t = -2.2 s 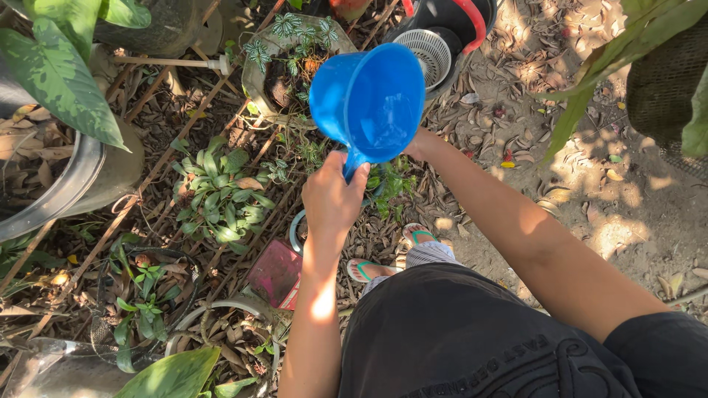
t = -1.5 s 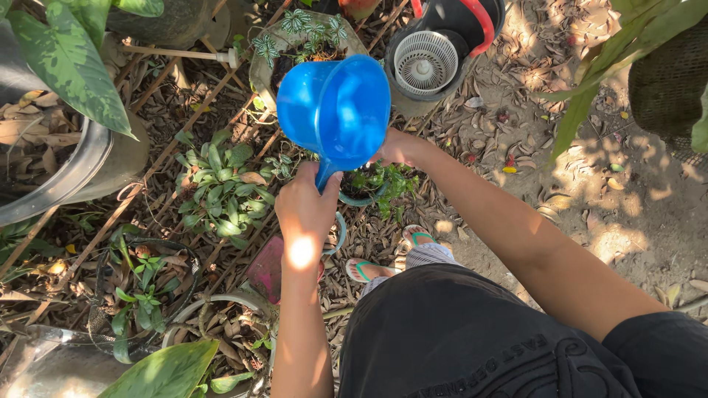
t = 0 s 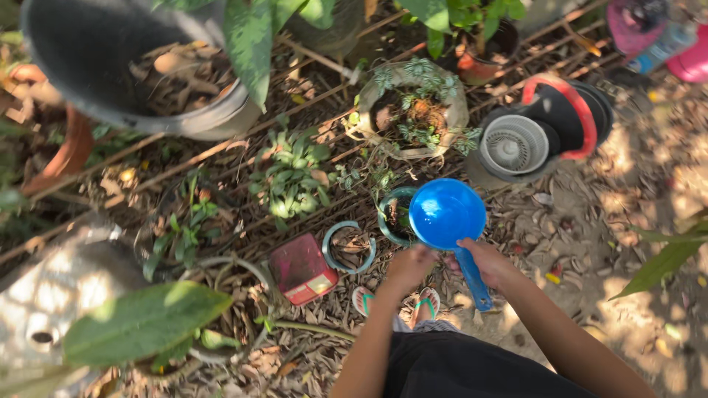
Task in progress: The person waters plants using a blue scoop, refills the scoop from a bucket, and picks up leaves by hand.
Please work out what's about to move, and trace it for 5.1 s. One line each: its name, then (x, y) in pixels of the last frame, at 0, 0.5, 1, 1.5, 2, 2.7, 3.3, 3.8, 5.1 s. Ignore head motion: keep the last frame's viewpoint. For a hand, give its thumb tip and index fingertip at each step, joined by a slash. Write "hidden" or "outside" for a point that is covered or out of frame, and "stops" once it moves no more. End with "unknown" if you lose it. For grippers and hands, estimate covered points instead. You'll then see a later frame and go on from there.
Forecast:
blue plastic scoop: (447, 218) (422, 205) (412, 200) (412, 208) (411, 206) (396, 205) (385, 200) (386, 202) (394, 206)
small brown dry leaf: (320, 177) (320, 177) (320, 177) (328, 195) (334, 193) (242, 230) hidden hidden hidden
left hand: (433, 252)/(429, 255) (352, 227)/(340, 223) (342, 217)/(325, 204) (342, 205)/(325, 190) (342, 209)/(340, 195) (267, 225)/(267, 230) (297, 206)/(288, 195) (296, 205)/(288, 188) (282, 247)/(277, 247)
right hand: (460, 241)/(452, 249) (440, 226)/(440, 240) (425, 225)/(425, 235) (421, 235)/(420, 246) (422, 233)/(421, 245) (408, 231)/(409, 241) (397, 227)/(399, 236) (398, 230)/(401, 239) (407, 233)/(406, 242)

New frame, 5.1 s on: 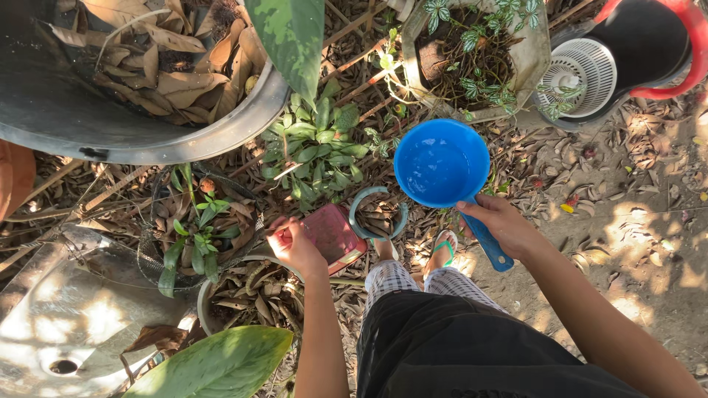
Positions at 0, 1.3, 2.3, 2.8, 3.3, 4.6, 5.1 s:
blue plastic scoop: (441, 167) (442, 166) (440, 168) (442, 169) (443, 168) (451, 163) (468, 163)
left hand: (293, 221)/(287, 221) (288, 166)/(278, 151) (322, 191)/(320, 188) (302, 164)/(290, 153) (297, 167)/(286, 161) (366, 208)/(364, 197) (408, 215)/(413, 204)
right hand: (462, 204)/(458, 212) (459, 204)/(456, 216) (457, 206)/(452, 213) (459, 208)/(453, 215) (459, 207)/(454, 214) (468, 205)/(462, 211) (482, 205)/(475, 211)

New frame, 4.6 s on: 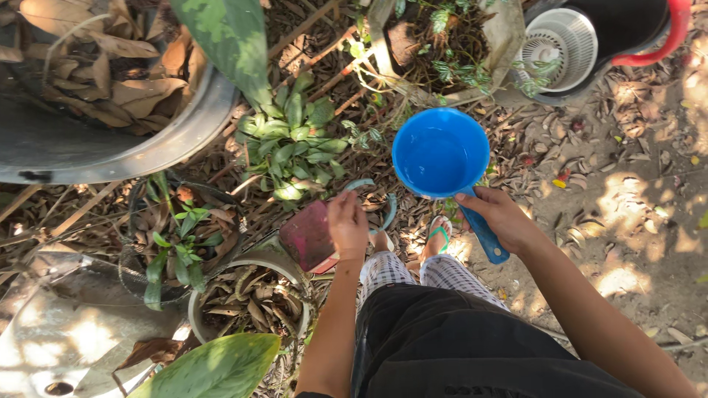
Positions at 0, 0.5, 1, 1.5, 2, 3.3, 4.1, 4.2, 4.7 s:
blue plastic scoop: (440, 156) (458, 154) (449, 154) (448, 154) (444, 153) stops
left hand: (359, 207)/(356, 196) (402, 210)/(406, 199) (331, 152)/(323, 136) (336, 154)/(321, 134) (351, 194)/(332, 176) (405, 212)/(401, 201) (285, 164)/(280, 150) (288, 165)/(282, 149) (288, 162)/(274, 156)
right hand: (460, 197)/(455, 204) (475, 197)/(469, 202) (468, 195)/(466, 207) stops

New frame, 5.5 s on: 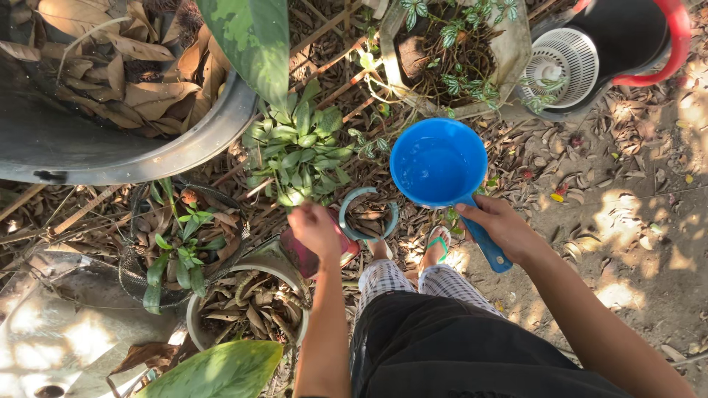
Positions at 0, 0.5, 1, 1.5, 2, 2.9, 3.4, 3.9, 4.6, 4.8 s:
blue plastic scoop: (438, 166) (440, 169) (413, 157) (324, 108) (340, 79) (376, 44) (330, 65) (365, 42) (315, 105) (331, 99)
left hand: (315, 206)/(312, 205) (417, 223)/(409, 211) (305, 190)/(307, 189) (286, 126)/(292, 131) (271, 115)/(283, 133) (257, 139)/(265, 130) (258, 100)/(263, 94) (239, 125)/(244, 119) (265, 131)/(269, 129) (270, 145)/(278, 144)
right hand: (460, 206)/(458, 216) (464, 220)/(460, 225) (447, 223)/(447, 213) (360, 184)/(366, 165) (374, 165)/(378, 144) (398, 140)/(401, 125) (353, 155)/(354, 125) (377, 131)/(375, 119) (357, 185)/(359, 161) (367, 175)/(368, 161)

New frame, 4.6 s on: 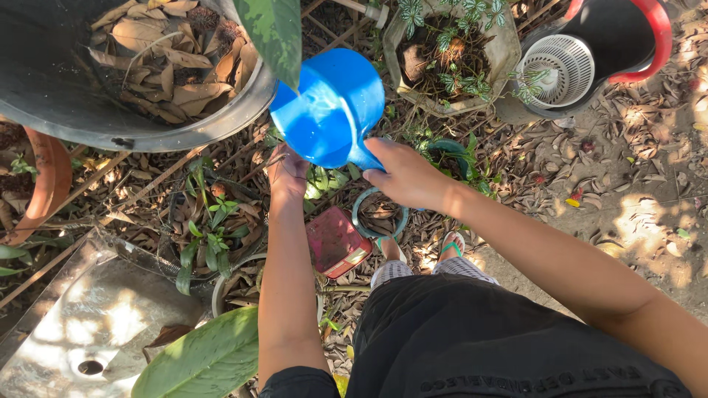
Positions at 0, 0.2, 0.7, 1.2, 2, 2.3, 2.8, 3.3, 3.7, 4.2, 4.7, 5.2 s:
blue plastic scoop: (329, 108) (342, 103) (349, 89) (361, 77) (345, 84) (377, 63) (335, 88) (385, 92) (457, 119) (457, 131) (440, 142) (431, 150)
left hand: (287, 142)/(290, 141) (291, 154)/(298, 153) (310, 139)/(311, 132) (307, 134)/(312, 124) (271, 135)/(276, 130) (261, 143)/(266, 134) (278, 136)/(285, 129) (273, 172)/(276, 167) (291, 228)/(286, 220) (316, 254)/(315, 246) (311, 245)/(311, 237) (276, 234)/(277, 224)
right hand: (366, 175)/(367, 154) (374, 166)/(374, 155) (384, 158)/(388, 143) (391, 148)/(394, 132) (366, 150)/(366, 146) (390, 131)/(388, 125) (363, 163)/(363, 144) (428, 150)/(414, 146) (495, 160)/(483, 158) (506, 168)/(492, 166) (486, 178)/(476, 180) (465, 197)/(454, 188)

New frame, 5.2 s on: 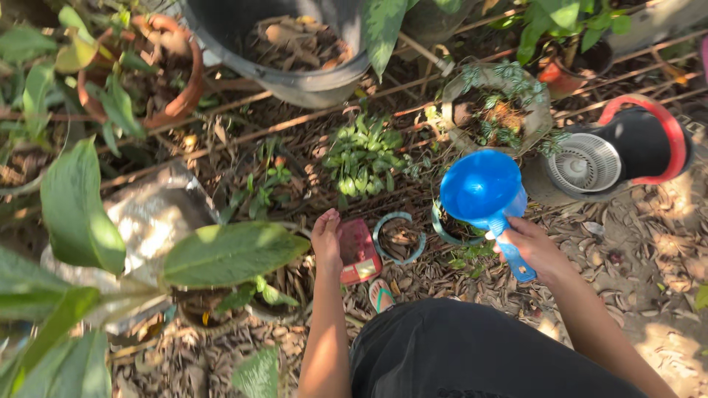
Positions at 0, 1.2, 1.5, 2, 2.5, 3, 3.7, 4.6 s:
blue plastic scoop: (482, 190) (422, 136) (438, 140) (415, 142) (472, 136) (546, 86) (610, 53) (607, 61)
withered orange-tan leaf: hidden (494, 6) (494, 6) (494, 6) (494, 6) (494, 6) hidden outside
left hand: (331, 216)/(334, 210) (352, 171)/(353, 163) (339, 173)/(342, 166) (371, 165)/(380, 166) (407, 140)/(413, 140) (445, 86)/(444, 78) (484, 21)/(471, 27) outside
right hand: (500, 235)/(491, 229) (428, 186)/(423, 174) (427, 190)/(425, 181) (419, 197)/(416, 189) (468, 192)/(463, 200) (548, 159)/(539, 161) (617, 122)/(601, 124) (618, 128)/(602, 131)

